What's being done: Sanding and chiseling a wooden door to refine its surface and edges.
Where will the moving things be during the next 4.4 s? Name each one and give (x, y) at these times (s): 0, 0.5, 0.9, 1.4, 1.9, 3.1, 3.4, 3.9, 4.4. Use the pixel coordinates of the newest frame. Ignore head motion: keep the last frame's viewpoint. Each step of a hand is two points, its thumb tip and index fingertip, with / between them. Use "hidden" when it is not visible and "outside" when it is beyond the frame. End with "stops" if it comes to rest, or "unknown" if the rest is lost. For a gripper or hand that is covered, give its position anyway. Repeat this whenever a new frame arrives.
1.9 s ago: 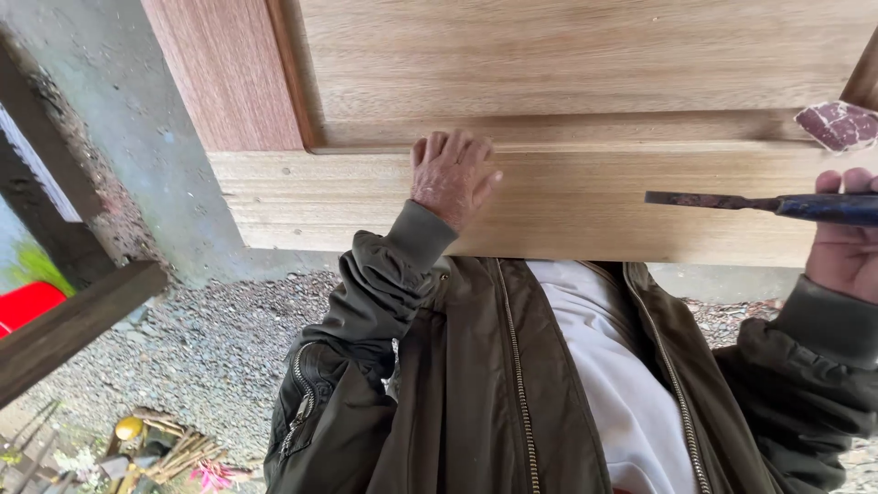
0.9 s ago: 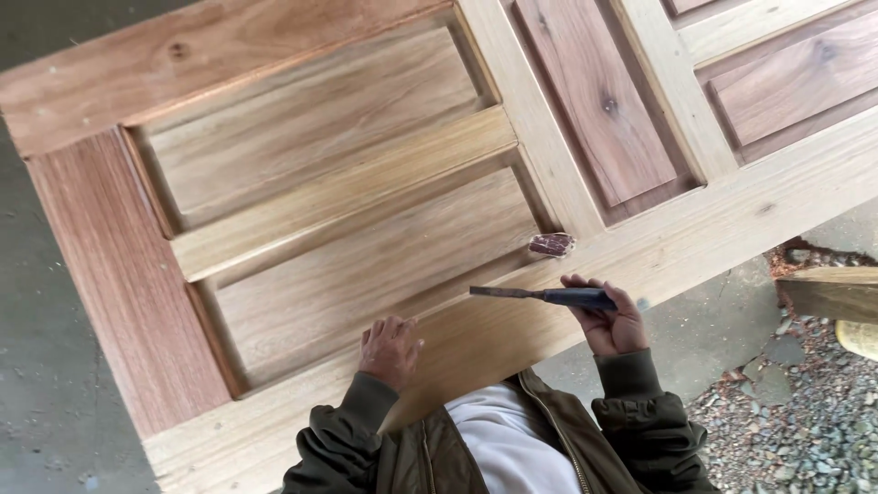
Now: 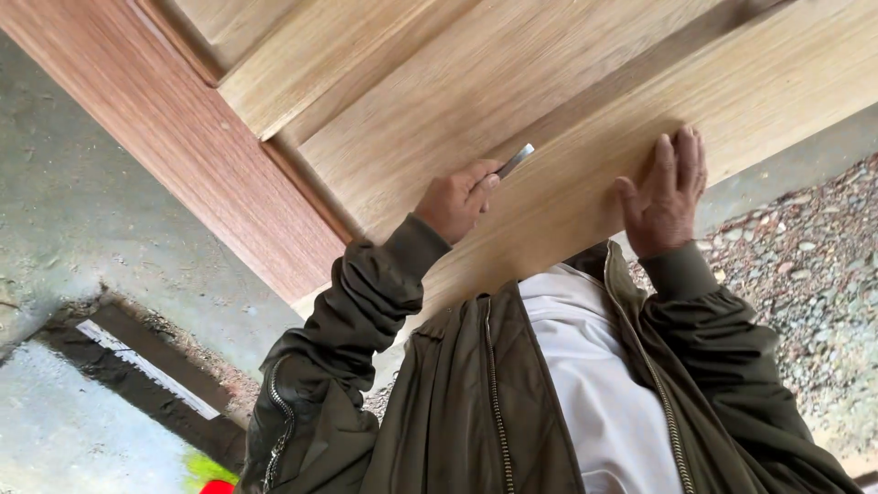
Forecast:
left hand: (497, 178)/(505, 164) (496, 181)/(508, 158) (490, 185)/(505, 157) (492, 172)/(512, 151) (494, 173)/(515, 150) (496, 175)/(520, 150) (506, 171)/(528, 146) (498, 174)/(520, 150) (495, 174)/(520, 150)

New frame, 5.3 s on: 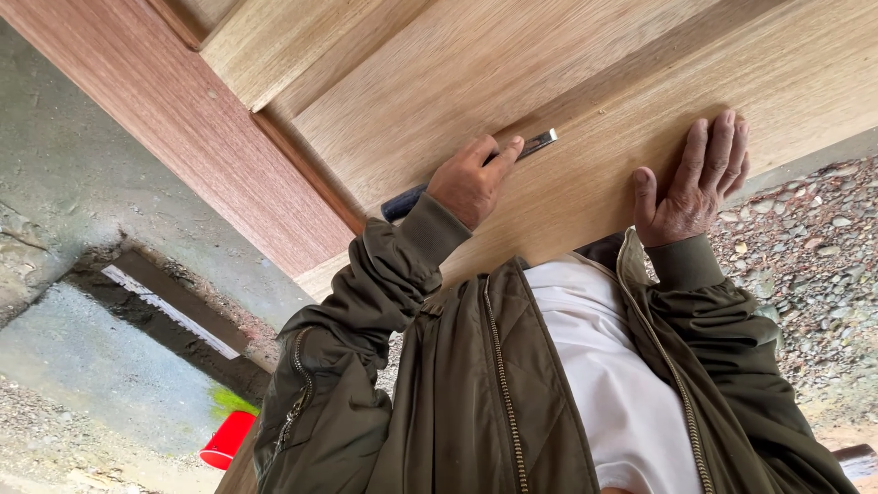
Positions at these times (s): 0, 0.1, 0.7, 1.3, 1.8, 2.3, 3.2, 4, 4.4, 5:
chisel with dark blue handle: (469, 173) (478, 168) (494, 159) (503, 152) (555, 117) (564, 113) (550, 125) (593, 95) (614, 88) (638, 70)
left hand: (502, 163)/(518, 140) (507, 158)/(527, 134) (522, 149)/(546, 122) (537, 142)/(554, 123) (591, 111)/(616, 83) (599, 107)/(625, 78) (591, 114)/(612, 92) (634, 84)/(656, 64) (647, 75)/(683, 39) (671, 60)/(709, 22)
right hand: (642, 172)/(702, 125) (641, 172)/(699, 125) (641, 173)/(701, 126) (635, 171)/(698, 123) (636, 172)/(697, 122) (667, 160)/(702, 115) (672, 163)/(703, 117) (673, 165)/(702, 118) (678, 165)/(703, 121) (684, 165)/(706, 120)

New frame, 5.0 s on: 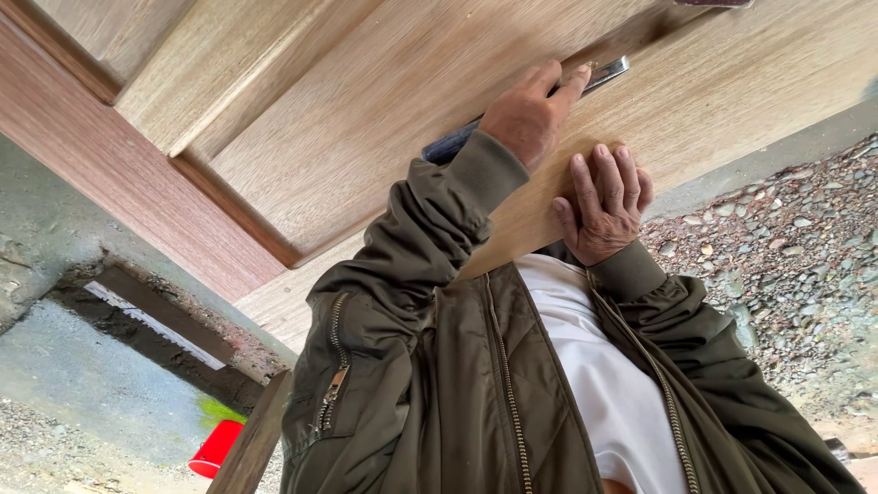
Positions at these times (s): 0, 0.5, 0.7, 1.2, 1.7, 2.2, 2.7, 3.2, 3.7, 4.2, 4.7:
chisel with dark blue handle: (525, 110) (520, 115) (530, 106) (553, 93) (557, 88) (586, 70) (611, 55) (606, 56) (630, 46) (619, 48) (604, 58)
folded maroon sandpaper: (713, 3) (713, 3) (713, 3) (713, 3) outside outside outside outside stops
left hand: (554, 101)/(580, 69) (549, 104)/(577, 70) (558, 96)/(587, 63) (586, 82)/(610, 49) (585, 71)/(621, 40) (618, 58)/(650, 23) (642, 44)/(677, 5) (646, 40)/(677, 2) (662, 33)/outside (649, 37)/outside (646, 44)/(677, 5)
right hand: (560, 200)/(576, 160) (564, 199)/(579, 159) (565, 197)/(580, 158) (642, 139)/(659, 101) outside outside outside outside outside outside outside

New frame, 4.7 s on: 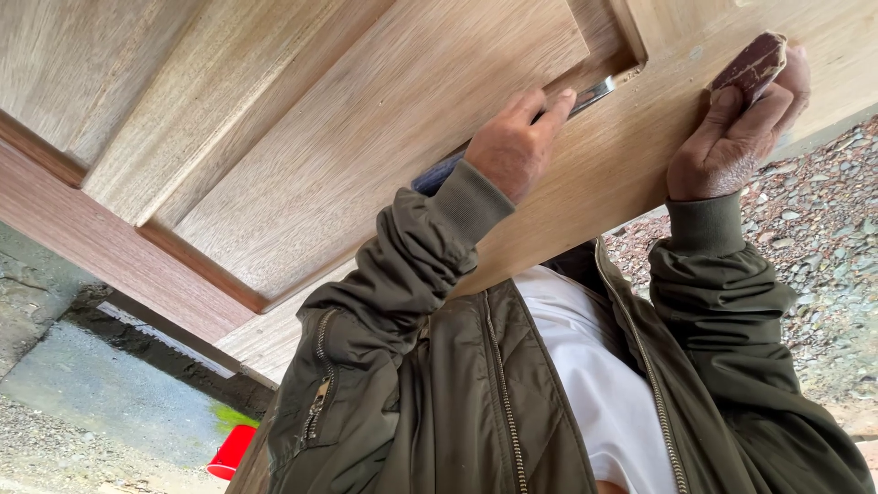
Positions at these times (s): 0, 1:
left hand: (548, 122)/(568, 91) (539, 132)/(551, 100)

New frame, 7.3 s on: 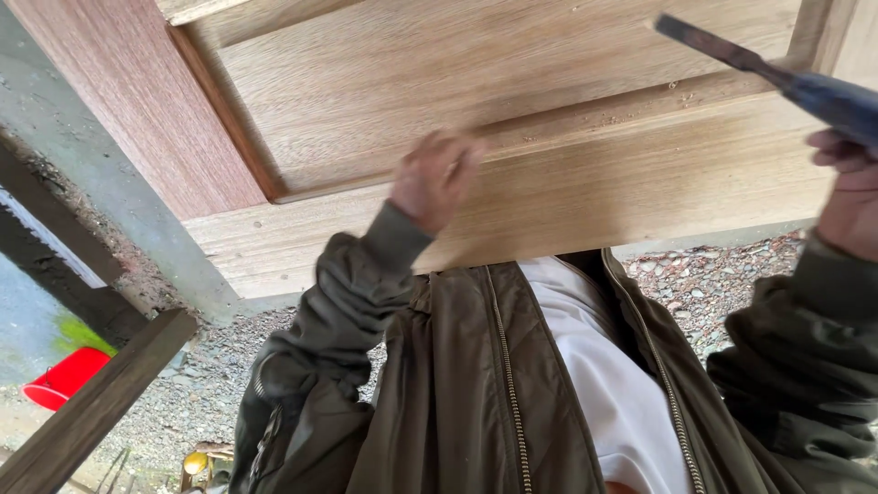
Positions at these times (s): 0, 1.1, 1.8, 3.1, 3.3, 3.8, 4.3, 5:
chisel with dark blue handle: hidden (434, 163) (456, 156) (502, 140) (491, 142) (489, 142) (503, 139) (510, 139)
left hand: (477, 154)/(480, 145) (486, 164)/(510, 145) (507, 150)/(537, 134) (548, 139)/(585, 123) (540, 145)/(577, 126) (541, 144)/(573, 124) (548, 144)/(584, 122) (563, 143)/(596, 121)

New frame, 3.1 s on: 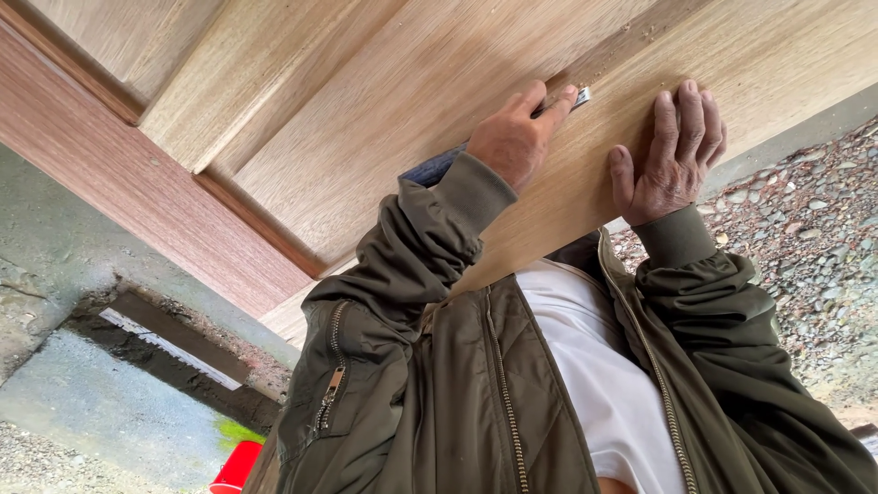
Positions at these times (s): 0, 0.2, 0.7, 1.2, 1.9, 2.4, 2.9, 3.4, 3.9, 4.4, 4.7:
chisel with dark blue handle: (494, 139) (483, 145) (481, 146) (494, 138) (500, 135) (392, 191) (402, 213) (423, 196) (430, 189) (413, 186) (425, 189)
left hand: (538, 119)/(566, 88) (532, 128)/(559, 95) (532, 126)/(553, 95) (540, 123)/(565, 87) (554, 116)/(576, 81) (444, 163)/(451, 133) (447, 193)/(458, 167) (464, 178)/(480, 152) (474, 170)/(490, 145) (463, 167)/(475, 140) (473, 171)/(486, 147)
right hand: (617, 147)/(665, 94) (618, 148)/(665, 95) (617, 148)/(664, 96) (615, 149)/(664, 96) (615, 149)/(663, 96) (614, 152)/(659, 97) (607, 153)/(653, 100) stops

